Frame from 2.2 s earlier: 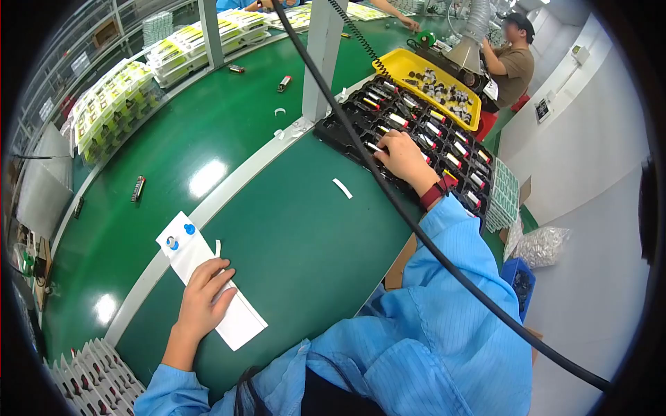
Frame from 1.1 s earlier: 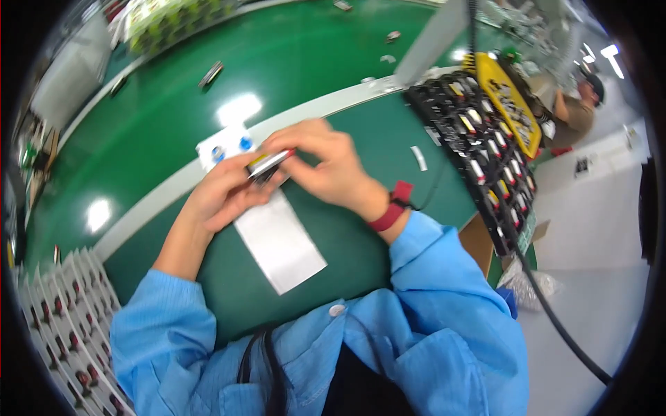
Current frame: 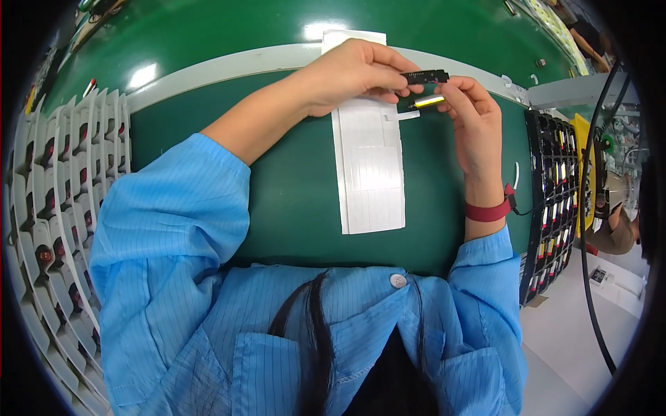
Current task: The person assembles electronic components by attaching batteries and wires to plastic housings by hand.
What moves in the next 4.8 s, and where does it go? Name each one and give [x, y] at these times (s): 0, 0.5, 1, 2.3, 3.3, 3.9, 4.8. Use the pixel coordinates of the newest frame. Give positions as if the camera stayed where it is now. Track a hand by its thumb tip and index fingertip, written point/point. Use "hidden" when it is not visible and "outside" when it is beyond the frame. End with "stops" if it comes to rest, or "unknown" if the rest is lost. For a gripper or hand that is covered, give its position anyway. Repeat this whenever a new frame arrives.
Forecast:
battery wired to black circuit board: [426, 87] [407, 42] [410, 63] [410, 87] [409, 108] [408, 104] [412, 71]
white adhesive tape strip: hidden hidden hidden [416, 82] [419, 100] [419, 99] [463, 80]
left hand: [407, 83]/[419, 77] [394, 40]/[401, 41] [394, 64]/[403, 55] [399, 75]/[409, 78] [407, 86]/[415, 99] [415, 89]/[421, 104] [413, 78]/[425, 84]
right hand: [447, 88]/[443, 80] [441, 85]/[441, 82] [385, 119]/[385, 100] [441, 80]/[453, 79] [443, 100]/[443, 86] [438, 97]/[446, 87] [464, 78]/[479, 68]

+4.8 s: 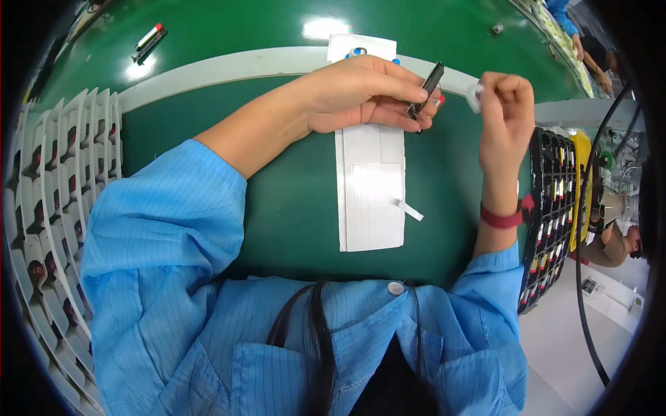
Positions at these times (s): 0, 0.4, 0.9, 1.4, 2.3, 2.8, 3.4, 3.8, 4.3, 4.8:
battery wired to black circuit board: [428, 92] [433, 91] [447, 111] [442, 111] [435, 99] outside stops
battery wired to black circuit board: [150, 43] [150, 43] [150, 43] [150, 43] [150, 43] [212, 11] [477, 149] [449, 121] [398, 101] [388, 102]
white adhesive tape strip: [475, 98] [525, 80] stops
left hand: [423, 94]/[433, 98] [416, 81]/[431, 82] [428, 109]/[437, 103] [424, 115]/[434, 103] [426, 102]/[431, 86] [293, 4]/outside [379, 52]/[395, 41] [427, 80]/[434, 78] [411, 72]/[418, 68] [408, 75]/[416, 71]
right hand: [475, 95]/[491, 86] [456, 101]/[452, 76] [452, 105]/[465, 88] [443, 96]/[465, 92] [460, 86]/[461, 72] [453, 86]/[447, 77] [454, 94]/[459, 66] [454, 94]/[452, 82] [384, 136]/[379, 116] [439, 179]/[456, 174]

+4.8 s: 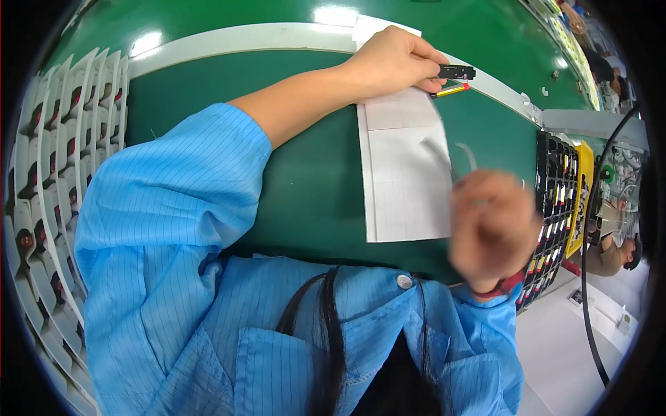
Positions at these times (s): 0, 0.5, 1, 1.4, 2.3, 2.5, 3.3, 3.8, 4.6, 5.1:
battery wired to black circuit board: [454, 79] [471, 92] [464, 96] [467, 97] [480, 103] [487, 105] [482, 109] [476, 97] [486, 103] [486, 107]
white adhesive tape strip: [467, 156] [454, 90] [456, 92] [454, 94] [458, 101] [460, 100] [460, 99] [471, 96] [549, 90] [549, 90]
left hand: [441, 71]/[447, 69] [446, 79]/[450, 83] [450, 82]/[451, 83] [449, 85]/[451, 84] [466, 111]/[467, 101] [468, 112]/[465, 102] [466, 108]/[468, 108] [467, 99]/[469, 104] [462, 91]/[468, 94] [459, 109]/[464, 99]
right hand: [467, 170]/[486, 166] [483, 97]/[494, 91] [479, 98]/[489, 92] [477, 97]/[489, 93] [486, 96]/[502, 94] [489, 96]/[507, 90] [481, 104]/[494, 95] [488, 102]/[502, 104] [492, 110]/[491, 80] [482, 96]/[503, 92]

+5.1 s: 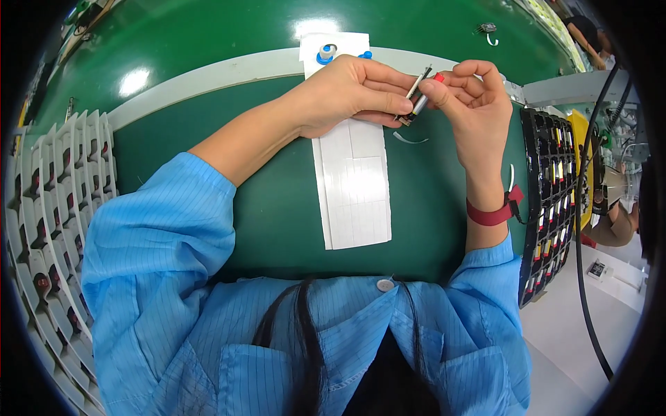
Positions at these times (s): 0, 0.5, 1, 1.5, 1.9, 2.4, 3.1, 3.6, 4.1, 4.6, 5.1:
battery wired to black circuit board: [420, 95] [416, 97] [415, 85] outside [403, 2] stops
battery wired to black circuit board: hidden hidden hidden hidden hidden [558, 169] [394, 111] [417, 116] [403, 99] [408, 49] [415, 67]
left hand: [407, 102]/[415, 88] [410, 104]/[419, 92] [408, 103]/[415, 105] [330, 3]/outside outside [404, 140]/[411, 137] [383, 87]/[399, 111] [393, 118]/[394, 128] [394, 91]/[396, 91] [392, 52]/[395, 46] [392, 64]/[400, 62]
right hand: [428, 81]/[453, 70] [425, 80]/[449, 71] [438, 75]/[439, 62] [439, 93]/[434, 88] [554, 167]/[556, 167] [553, 173]/[556, 170] [415, 113]/[411, 93] [423, 113]/[422, 96] [417, 126]/[406, 92] [354, 141]/[347, 111] [366, 141]/[361, 130]

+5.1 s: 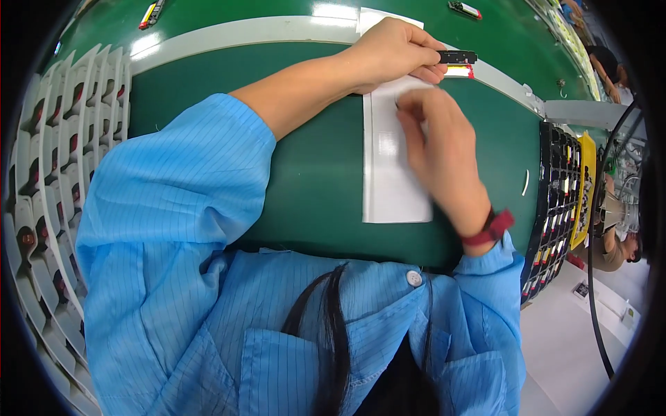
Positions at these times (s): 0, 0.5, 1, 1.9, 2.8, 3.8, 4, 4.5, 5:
battery wired to black circuit board: [457, 63] [452, 78] [451, 79] [452, 82] [449, 100] [448, 100] [444, 102] [451, 91] [448, 94]
white adhesive tape strip: hidden [459, 74] [456, 74] [453, 76] [466, 92] [464, 94] [460, 98] [465, 82] [461, 87]
left hand: [437, 56]/[442, 56] [440, 61]/[442, 72] [441, 62]/[444, 74] [445, 71]/[445, 76] [458, 82]/[456, 102] [457, 86]/[460, 104] [449, 89]/[453, 103] [457, 93]/[458, 92] [456, 90]/[458, 96]
right hand: [409, 123]/[409, 110] [483, 81]/[488, 73] [477, 80]/[484, 75] [473, 82]/[487, 77] [474, 90]/[476, 71] [478, 90]/[486, 79] [469, 98]/[478, 85] [469, 86]/[482, 77] [467, 90]/[477, 77]

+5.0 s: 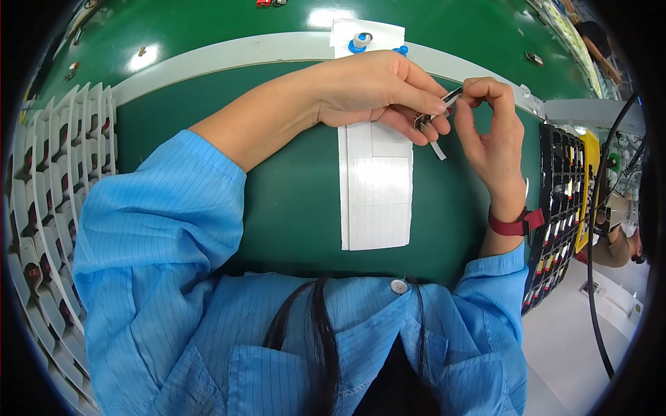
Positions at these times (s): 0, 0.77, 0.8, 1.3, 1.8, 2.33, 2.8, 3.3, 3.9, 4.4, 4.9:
battery wired to black circuit board: [439, 107] [451, 84] [454, 88] [448, 79] [444, 97] [455, 107] [455, 107] [456, 105] [453, 108] [451, 108] [451, 94]
white adhesive tape strip: [451, 101] [492, 52] [522, 45] stops
left hand: [446, 104]/[451, 108] [445, 81]/[457, 87] [448, 85]/[463, 92] [433, 71]/[451, 74] [438, 89]/[448, 89] [436, 100]/[450, 100] [442, 113]/[452, 100] [443, 115]/[453, 89] [444, 117]/[452, 95] [447, 138]/[456, 120] [444, 128]/[448, 105]
right hand: [461, 101]/[471, 87] [494, 70]/[498, 56] [496, 63]/[499, 50] [476, 92]/[477, 55] [464, 94]/[465, 72] [485, 115]/[465, 76] [466, 106]/[473, 83] [464, 100]/[475, 82] [461, 100]/[472, 80] [476, 92]/[475, 78] [482, 81]/[473, 66]

